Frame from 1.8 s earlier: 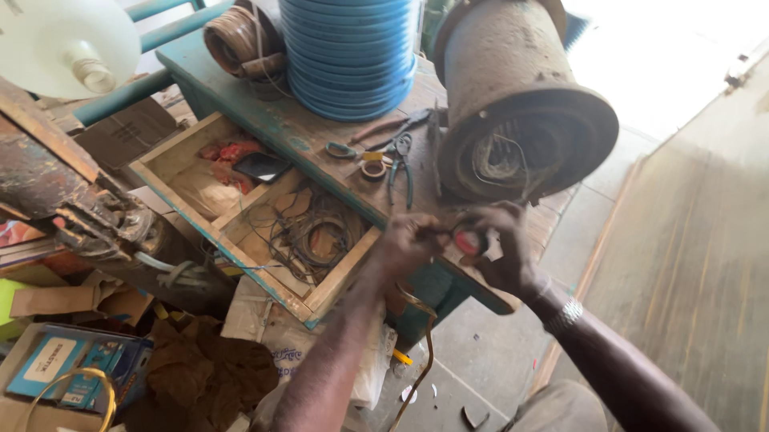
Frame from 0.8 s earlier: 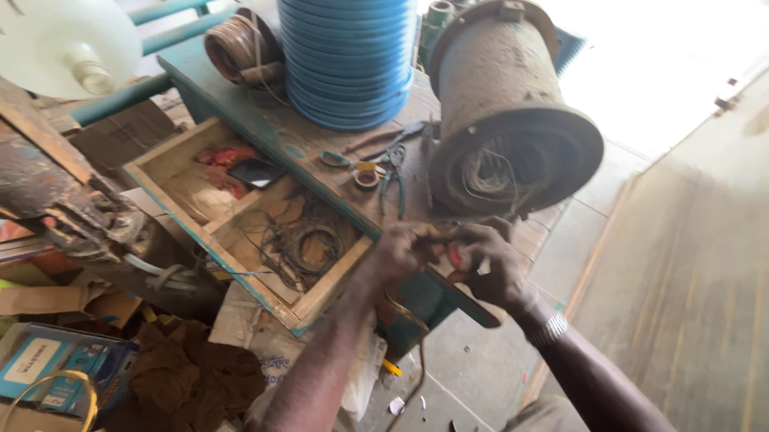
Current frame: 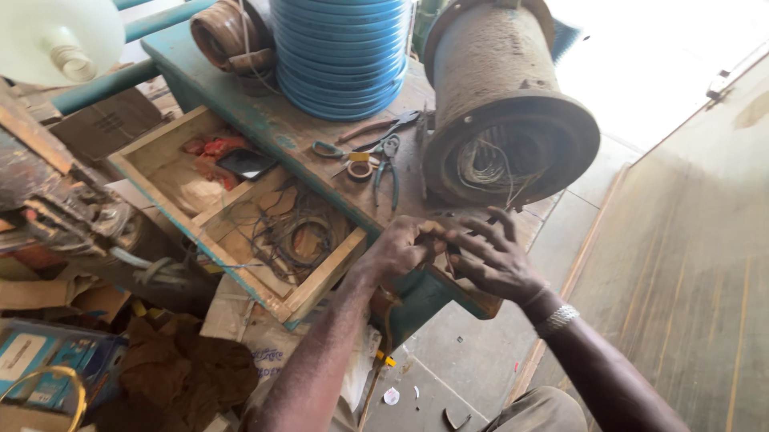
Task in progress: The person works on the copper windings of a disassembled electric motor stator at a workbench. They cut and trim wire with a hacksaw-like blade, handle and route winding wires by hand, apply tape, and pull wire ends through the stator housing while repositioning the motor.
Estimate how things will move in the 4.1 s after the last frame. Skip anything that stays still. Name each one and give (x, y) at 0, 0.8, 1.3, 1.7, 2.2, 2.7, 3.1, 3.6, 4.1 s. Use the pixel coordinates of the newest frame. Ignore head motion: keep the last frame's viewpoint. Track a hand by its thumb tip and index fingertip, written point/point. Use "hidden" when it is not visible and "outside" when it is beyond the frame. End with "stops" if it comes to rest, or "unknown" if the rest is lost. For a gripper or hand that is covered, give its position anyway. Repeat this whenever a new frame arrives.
black electrical tape roll with red core: (453, 260) (443, 254) (456, 214) (450, 218) (464, 241) (460, 220) (463, 250) (461, 198) (466, 234)
lead cable wrapped in black tape: (433, 235) (423, 239) (429, 237) (433, 230) (434, 230) (450, 231) (436, 232) (445, 221) (444, 224)
left hand: (442, 245)/(453, 235) (444, 240)/(438, 242) (436, 238)/(433, 230) (439, 232)/(437, 217) (445, 237)/(449, 225) (454, 231)/(449, 224) (453, 235)/(461, 229) (452, 223)/(447, 220) (440, 228)/(437, 213)
right hand: (452, 277)/(454, 256) (453, 268)/(454, 232) (444, 228)/(456, 195) (457, 239)/(461, 203) (454, 254)/(470, 227) (471, 215)/(465, 200) (454, 254)/(461, 247) (452, 216)/(461, 174) (466, 235)/(491, 206)

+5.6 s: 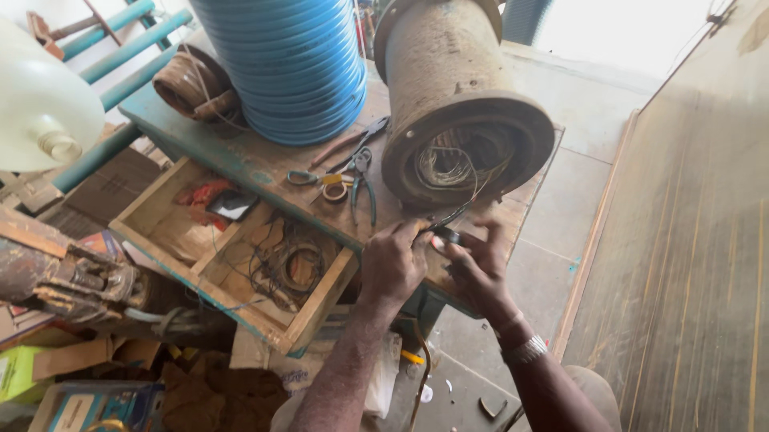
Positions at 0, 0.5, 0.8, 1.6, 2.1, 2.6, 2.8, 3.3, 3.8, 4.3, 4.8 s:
black electrical tape roll with red core: (446, 239) (439, 214) (439, 213) (438, 210) (462, 230) (456, 205) (448, 204) (461, 225) (456, 202) (469, 221) (469, 200)
lead cable wrapped in black tape: (430, 228) (427, 227) (444, 223) (435, 226) (453, 224) (447, 217) (444, 217) (441, 222) (448, 215) (459, 224) (463, 219)
left hand: (426, 232)/(426, 220) (435, 237)/(437, 226) (429, 234)/(433, 211) (441, 235)/(440, 218) (454, 234)/(446, 226) (446, 225)/(443, 222) (445, 229)/(448, 213) (446, 225)/(445, 214) (450, 230)/(453, 213) (462, 227)/(458, 213) (460, 234)/(463, 216)
right hand: (453, 248)/(472, 223) (432, 215)/(437, 182) (461, 192)/(474, 192) (442, 206)/(457, 169) (461, 241)/(475, 221) (455, 205)/(471, 172) (448, 199)/(463, 170) (481, 231)/(492, 212) (453, 199)/(459, 167) (477, 227)/(487, 210) (465, 196)/(472, 165)

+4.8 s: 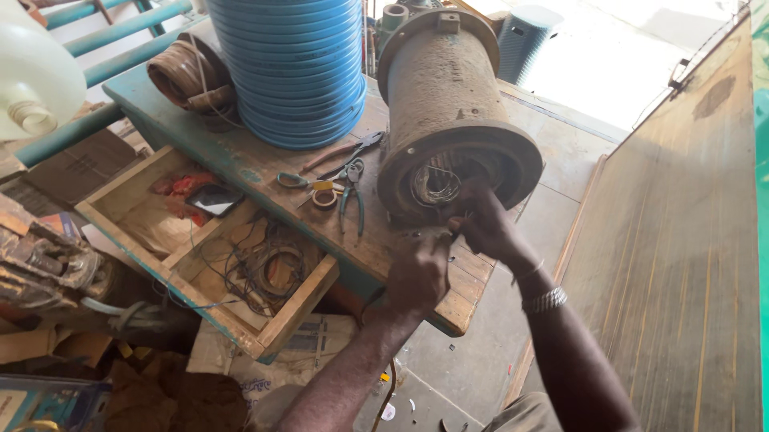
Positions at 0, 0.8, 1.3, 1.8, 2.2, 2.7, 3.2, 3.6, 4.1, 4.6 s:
black electrical tape roll with red core: (454, 221) (488, 231) (451, 218) (470, 241) (482, 239) (481, 237) (424, 364) (407, 257) (334, 181) (337, 171)
lead cable wrapped in black tape: (448, 238) (450, 240) (452, 245) (451, 241) (463, 236) (463, 235) (447, 240) (434, 272) stops
left hand: (443, 253)/(448, 235) (449, 248)/(448, 234) (451, 246)/(451, 223) (455, 244)/(451, 237) (467, 236)/(459, 238) (465, 233)/(460, 238) (464, 233)/(461, 231) (415, 257)/(416, 234) (363, 197)/(359, 170) (334, 204)/(325, 175)
right hand: (451, 216)/(460, 188) (491, 244)/(512, 223) (448, 208)/(464, 197) (484, 224)/(462, 230) (488, 229)/(477, 229) (466, 239)/(472, 236) (420, 382)/(410, 346) (434, 286)/(482, 237) (435, 264)/(462, 230) (426, 269)/(453, 233)

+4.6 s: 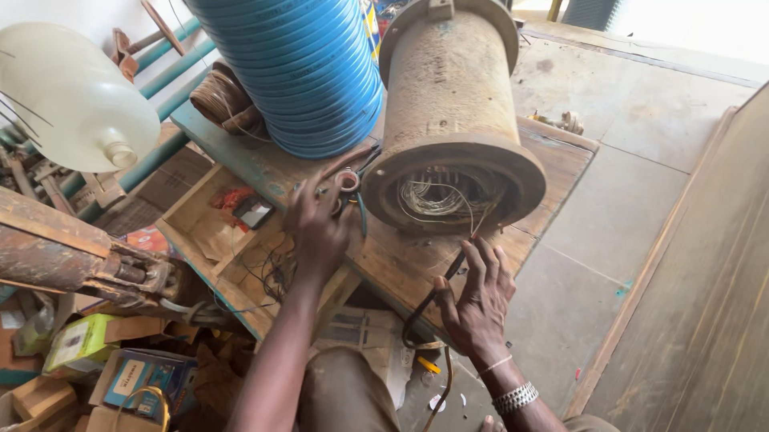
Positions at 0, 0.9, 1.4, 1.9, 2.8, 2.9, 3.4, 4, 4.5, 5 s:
left hand: (351, 211)/(340, 184) (385, 392)/(385, 375) (410, 339)/(408, 329) (383, 311)/(381, 304) (369, 332)/(371, 323) (411, 262)/(408, 245) (404, 188)/(431, 180) (425, 209)/(433, 187) (427, 230)/(420, 215) (423, 217)/(422, 215)
right hand: (438, 279)/(468, 241) outside/(552, 418) unknown

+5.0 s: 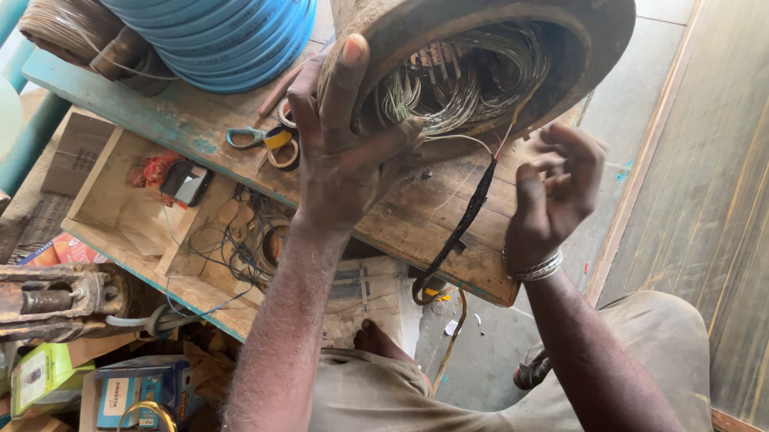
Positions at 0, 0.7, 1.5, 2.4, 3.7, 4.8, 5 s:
left hand: (414, 141)/(412, 138) (432, 131)/(425, 130) (438, 135)/(443, 119) (447, 142)/(441, 131) (421, 146)/(429, 123) (432, 195)/(422, 177) (450, 251)/(446, 229)
right hand: (521, 162)/(551, 125) (483, 161)/(500, 130) (509, 138)/(547, 117) (505, 151)/(525, 129) (460, 173)/(468, 126) (509, 149)/(503, 124) (506, 156)/(495, 130)

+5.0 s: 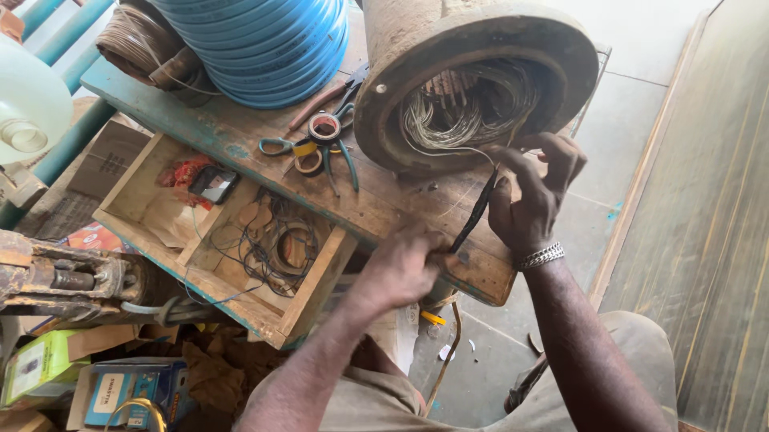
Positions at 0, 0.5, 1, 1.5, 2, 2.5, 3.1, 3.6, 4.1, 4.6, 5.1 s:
cylindrical motor stator housing with windings: (463, 34) (463, 34) (463, 34) (463, 34) (463, 34) (463, 34) (463, 34) (463, 34) (453, 31) (464, 73) (481, 112)
lead cable wrapped in black tape: (469, 226) (418, 178) (419, 165) (420, 169) (417, 184) (425, 206) (447, 226) stops
left hand: (450, 258)/(447, 239) (390, 176)/(388, 175) (393, 165)/(389, 159) (398, 162)/(383, 162) (405, 192)/(386, 174) (408, 240)/(399, 209) (387, 169)/(372, 173) (367, 140)/(367, 120) (376, 113)/(384, 116) (392, 183)/(397, 175) (395, 254)/(409, 236)
right hand: (503, 175)/(494, 152) (486, 177)/(498, 142) (457, 180)/(492, 134) (471, 171)/(517, 138) (499, 164)/(544, 134) (528, 153)/(593, 123) (541, 141)/(545, 116) (551, 139)/(515, 156) (537, 107)/(510, 120) (570, 162)/(528, 189) (623, 241)/(607, 209)

